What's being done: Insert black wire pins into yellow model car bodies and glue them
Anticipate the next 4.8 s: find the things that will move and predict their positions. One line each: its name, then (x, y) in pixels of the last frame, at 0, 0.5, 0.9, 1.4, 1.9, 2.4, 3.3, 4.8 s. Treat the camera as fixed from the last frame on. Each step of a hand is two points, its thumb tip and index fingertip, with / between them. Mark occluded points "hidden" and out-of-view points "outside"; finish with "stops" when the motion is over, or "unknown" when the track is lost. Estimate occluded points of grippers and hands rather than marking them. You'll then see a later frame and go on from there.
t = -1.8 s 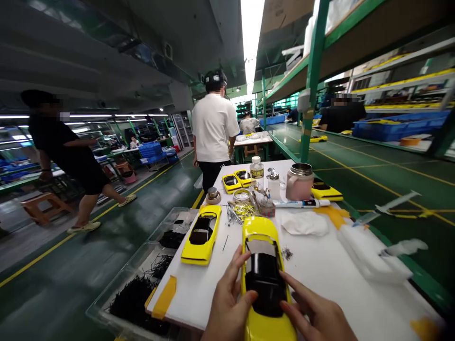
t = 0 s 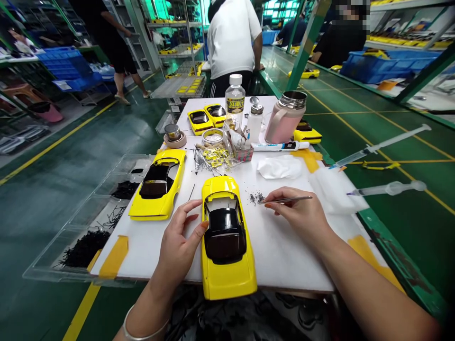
metal tweezers: (288, 199) (287, 199) (286, 198) (284, 201) (284, 201) (283, 202) (281, 205) (285, 271)
left hand: (205, 220)/(201, 203) (206, 220)/(203, 203) (207, 220)/(205, 205) (206, 221)/(205, 206) (207, 221)/(206, 207) (207, 221)/(206, 207) stops
right hand: (266, 203)/(265, 202) (266, 201)/(265, 201) (265, 199)/(266, 199) (267, 201)/(265, 203) (267, 201)/(264, 203) (267, 201)/(263, 205) (266, 202)/(262, 206) (271, 249)/(256, 246)

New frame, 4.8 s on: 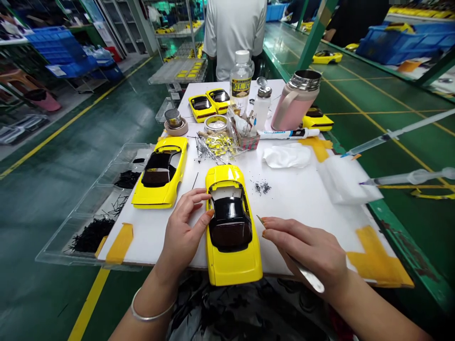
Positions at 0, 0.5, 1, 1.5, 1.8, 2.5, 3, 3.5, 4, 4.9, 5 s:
metal tweezers: (293, 260) (289, 261) (298, 249) (261, 251) (263, 249) (264, 247) (261, 250) hidden hidden (270, 254) (268, 253)
right hand: (278, 238)/(263, 235) (276, 237)/(257, 235) (278, 232)/(266, 228) (267, 236)/(253, 216) (270, 237)/(254, 215) (270, 235)/(254, 215) (267, 237)/(252, 215) (269, 236)/(253, 216) (267, 235)/(253, 215) (272, 241)/(256, 214) (271, 242)/(254, 215)

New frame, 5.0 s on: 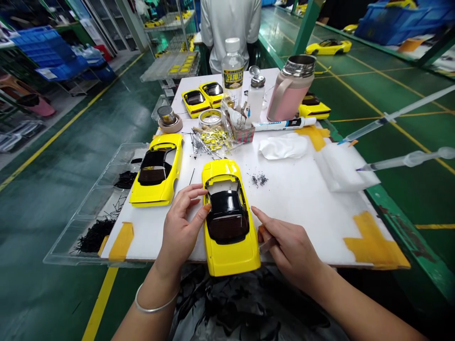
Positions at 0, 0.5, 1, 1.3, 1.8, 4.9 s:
yellow model car body: (156, 169) (156, 169) (156, 169) (156, 169) (156, 169) (240, 206)
syringe with purple needle: (404, 161) (404, 161) (404, 161) (404, 161) (404, 161) (396, 148)
left hand: (209, 204)/(208, 194) (209, 205)/(208, 194) (208, 204)/(208, 193) (209, 205)/(208, 194) (208, 205)/(208, 194) (230, 222)/(262, 217)
right hand: (269, 232)/(251, 207) (268, 232)/(252, 209) (268, 230)/(252, 207) (266, 230)/(250, 208) (270, 232)/(250, 211) (349, 165)/(362, 173)

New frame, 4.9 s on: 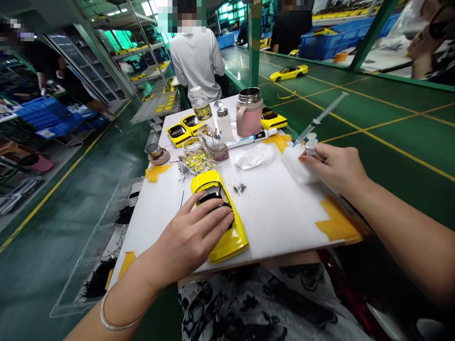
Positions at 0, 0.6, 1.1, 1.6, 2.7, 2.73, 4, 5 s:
metal tweezers: hidden (316, 172) (323, 191) (264, 215) (246, 223) (247, 223) (258, 208) (276, 180)
syringe with purple needle: (310, 147) (306, 190) (305, 209) (233, 231) (230, 228) (231, 228) (247, 217) (259, 193)
left hand: (211, 228)/(235, 219) (217, 226)/(240, 213) (205, 211)/(210, 193) (190, 189)/(194, 189) (194, 191)/(197, 191) (194, 191)/(197, 191) (192, 191)/(196, 191) (192, 192)/(193, 190)
right hand: (302, 162)/(312, 166) (293, 171)/(292, 156) (301, 194)/(291, 195) (250, 211)/(246, 223) (230, 215)/(230, 227) (231, 214)/(231, 226) (240, 204)/(241, 218) (266, 173)/(266, 182)

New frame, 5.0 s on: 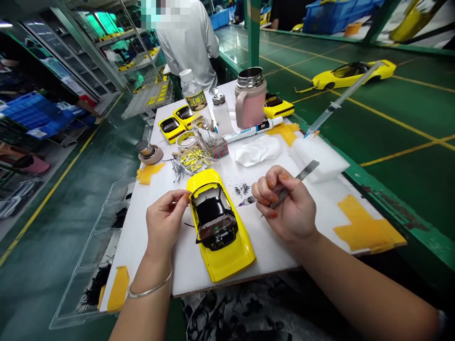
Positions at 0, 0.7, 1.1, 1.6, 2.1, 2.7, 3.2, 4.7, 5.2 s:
metal tweezers: (291, 185) (344, 166) (340, 194) (334, 229) (328, 270) (291, 257) (270, 251) hidden hidden
syringe with purple needle: (267, 196) (311, 167) (314, 164) (319, 158) (326, 149) stops
thin black wire pin: hidden hidden (173, 205) hidden hidden (238, 305) (231, 242) (229, 228) hidden
left hand: (187, 196)/(189, 194) (185, 195)/(186, 192) (150, 179)/(156, 179) (179, 204)/(176, 202) (175, 236)/(189, 229) (231, 321)/(244, 320) (189, 257)/(192, 243) (210, 243)/(193, 209) (208, 244)/(187, 210)
right hand: (277, 175)/(278, 187) (336, 144)/(341, 157) unknown

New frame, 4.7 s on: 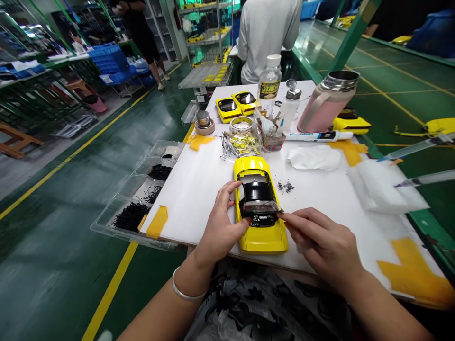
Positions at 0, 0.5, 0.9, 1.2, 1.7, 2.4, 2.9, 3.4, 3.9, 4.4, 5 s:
metal tweezers: hidden hidden (387, 216) (335, 189) (321, 189) (318, 189) (327, 195) (321, 204) (317, 206) (338, 201) (286, 223)
left hand: (247, 218)/(241, 184) (250, 218)/(237, 183) (256, 210)/(240, 181) (253, 212)/(240, 187) (243, 205)/(234, 189) stops
right hand: (293, 224)/(279, 216) (313, 218)/(293, 208) (350, 202)/(332, 211) (305, 191)/(305, 190) (294, 187)/(293, 188) (293, 187)/(292, 186) (297, 192)/(294, 192) (296, 200)/(291, 203) (294, 201)/(288, 205) (305, 196)/(297, 196) (296, 216)/(279, 198)

